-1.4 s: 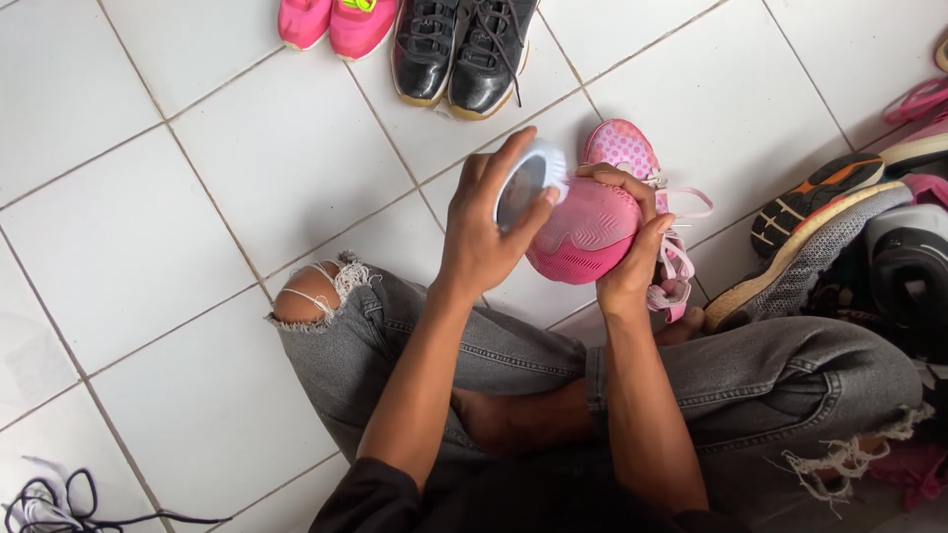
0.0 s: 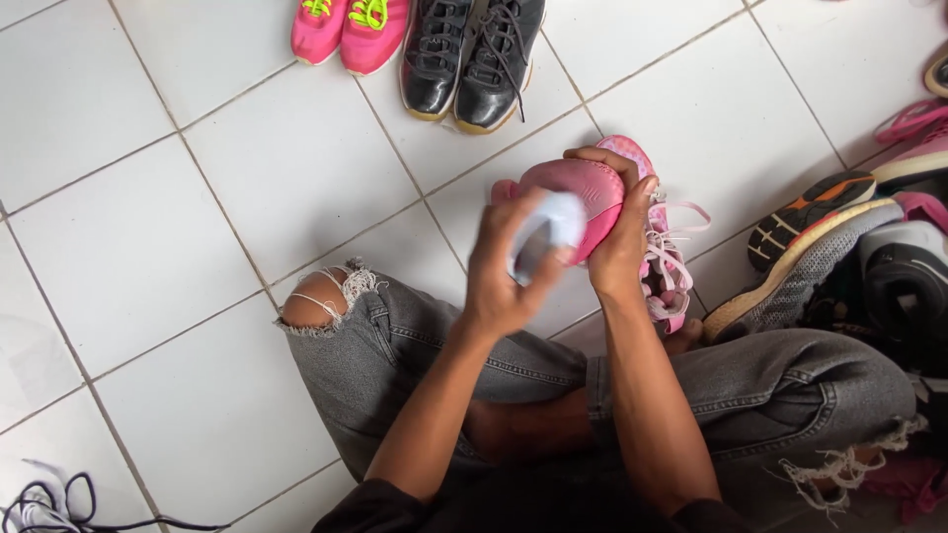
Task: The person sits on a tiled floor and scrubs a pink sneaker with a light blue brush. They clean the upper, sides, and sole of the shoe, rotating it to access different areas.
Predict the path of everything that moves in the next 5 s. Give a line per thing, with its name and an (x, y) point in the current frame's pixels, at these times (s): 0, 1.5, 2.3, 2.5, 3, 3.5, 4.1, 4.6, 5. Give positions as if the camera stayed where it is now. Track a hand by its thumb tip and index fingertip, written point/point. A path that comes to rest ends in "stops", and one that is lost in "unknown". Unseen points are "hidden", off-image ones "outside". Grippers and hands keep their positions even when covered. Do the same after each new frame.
light blue scrub brush: (545, 234) (512, 207) (501, 215) (595, 251) (488, 203) (485, 218) (500, 209) (511, 227) (515, 243)
pink polka-dot sneaker: (575, 204) (577, 213) (572, 226) (540, 206) (566, 235) (558, 257) (595, 202) (607, 205) (606, 213)
left hand: (563, 249)/(537, 194) (527, 208)/(494, 160) (516, 212)/(488, 172) (610, 287)/(604, 224) (508, 190)/(468, 149) (477, 201)/(472, 193) (502, 203)/(488, 177) (530, 220)/(495, 198) (531, 233)/(491, 211)
right hand: (656, 175)/(583, 153) (658, 185)/(594, 163) (645, 207)/(591, 185) (641, 209)/(593, 188) (635, 217)/(587, 192) (582, 224)/(546, 225) (551, 263)/(561, 217) (562, 266)/(583, 215) (564, 266)/(581, 216)

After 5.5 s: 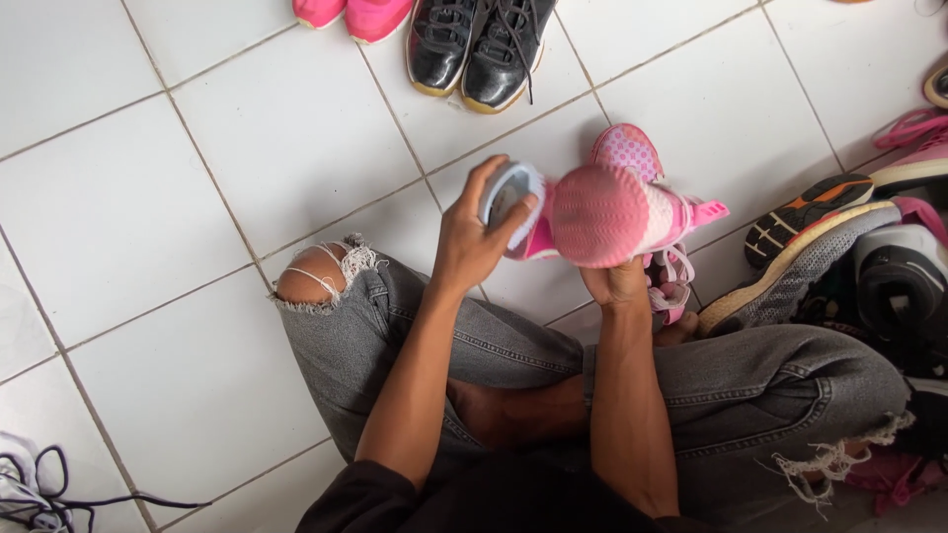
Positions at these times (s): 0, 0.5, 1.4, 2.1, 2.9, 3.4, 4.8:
light blue scrub brush: (512, 201) (518, 192) (516, 206) (561, 224) (535, 198) (573, 230) (526, 196)
pink polka-dot sneaker: (607, 216) (610, 216) (609, 188) (613, 212) (603, 232) (623, 235) (603, 223)
left hand: (533, 198)/(504, 156) (532, 198)/(507, 152) (527, 209)/(504, 163) (588, 250)/(550, 183) (567, 208)/(530, 151) (598, 255)/(564, 183) (543, 197)/(515, 160)
right hand: (592, 243)/(595, 198) (605, 225)/(597, 190) (643, 212)/(745, 153) (619, 230)/(639, 195) (602, 249)/(622, 209) (603, 249)/(623, 212) (604, 257)/(625, 201)

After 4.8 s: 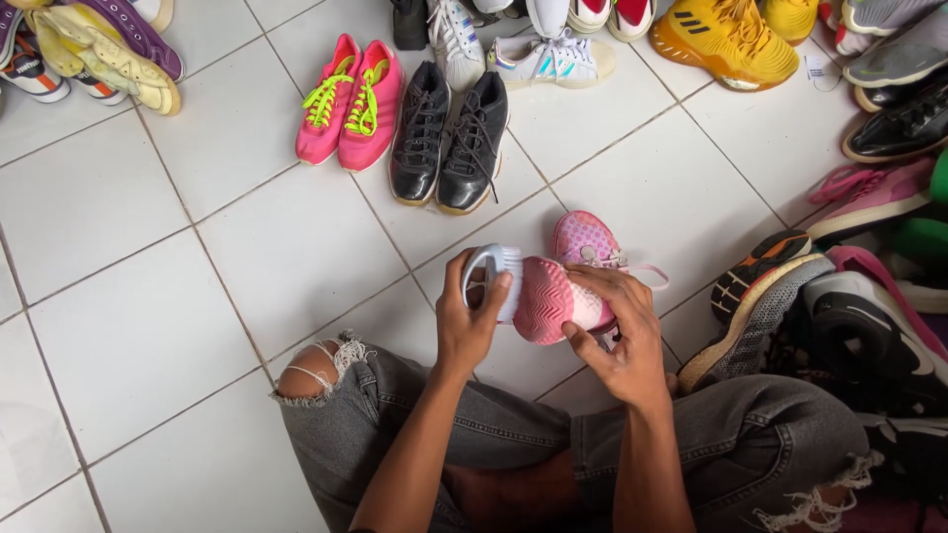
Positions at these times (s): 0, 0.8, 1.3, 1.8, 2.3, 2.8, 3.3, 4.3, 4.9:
light blue scrub brush: (493, 281) (482, 280) (516, 300) (493, 280) (487, 267) (505, 291) (511, 295) (515, 296) (493, 292)
pink polka-dot sneaker: (557, 299) (554, 299) (567, 296) (545, 306) (540, 308) (562, 295) stops
left hand: (507, 282)/(483, 253) (498, 271)/(475, 251) (526, 324)/(496, 262) (520, 302)/(501, 256) (501, 283)/(489, 250) (516, 301)/(499, 269) (526, 301)/(506, 267) (530, 314)/(510, 273) (496, 299)/(489, 265)
right hand: (563, 329)/(571, 279) (566, 324)/(575, 275) (558, 323)/(566, 275) (542, 331)/(551, 281) (551, 341)/(550, 292) (580, 323)/(585, 277) (588, 317)/(594, 269) (585, 313)/(593, 267) (621, 281)/(639, 252)

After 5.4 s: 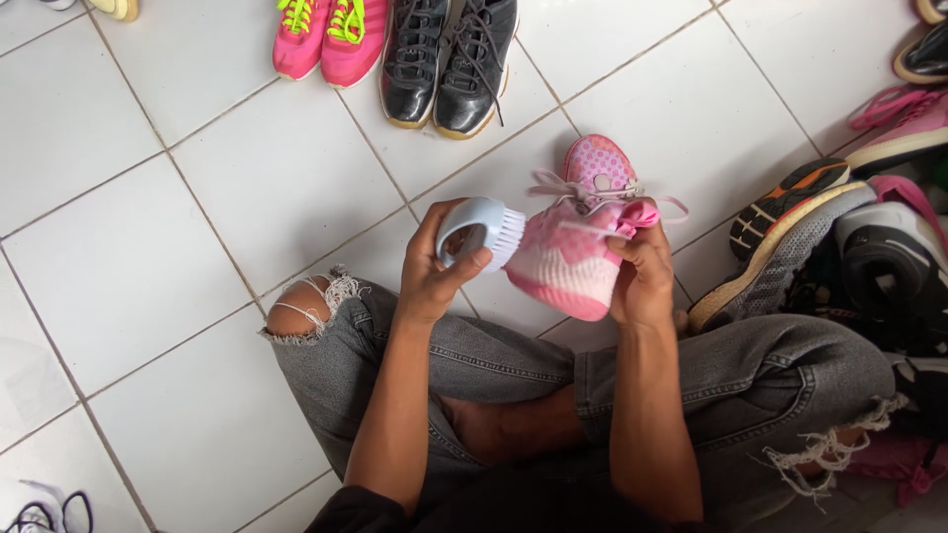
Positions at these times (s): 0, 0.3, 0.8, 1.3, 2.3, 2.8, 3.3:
light blue scrub brush: (481, 234) (546, 295) (519, 252) (542, 260) (515, 246) (530, 265) (489, 233)
pink polka-dot sneaker: (570, 256) (548, 251) (567, 277) (576, 281) (589, 266) (593, 260) (585, 258)
left hand: (487, 255)/(477, 207) (554, 329)/(549, 260) (540, 272)/(520, 225) (557, 282)/(527, 231) (537, 268)/(516, 218) (546, 282)/(525, 225) (512, 236)/(485, 202)
right hand: (620, 242)/(621, 210) (598, 260)/(592, 221) (610, 265)/(596, 226) (616, 272)/(601, 232) (647, 255)/(636, 227) (657, 251)/(655, 222) (634, 246)/(634, 199)

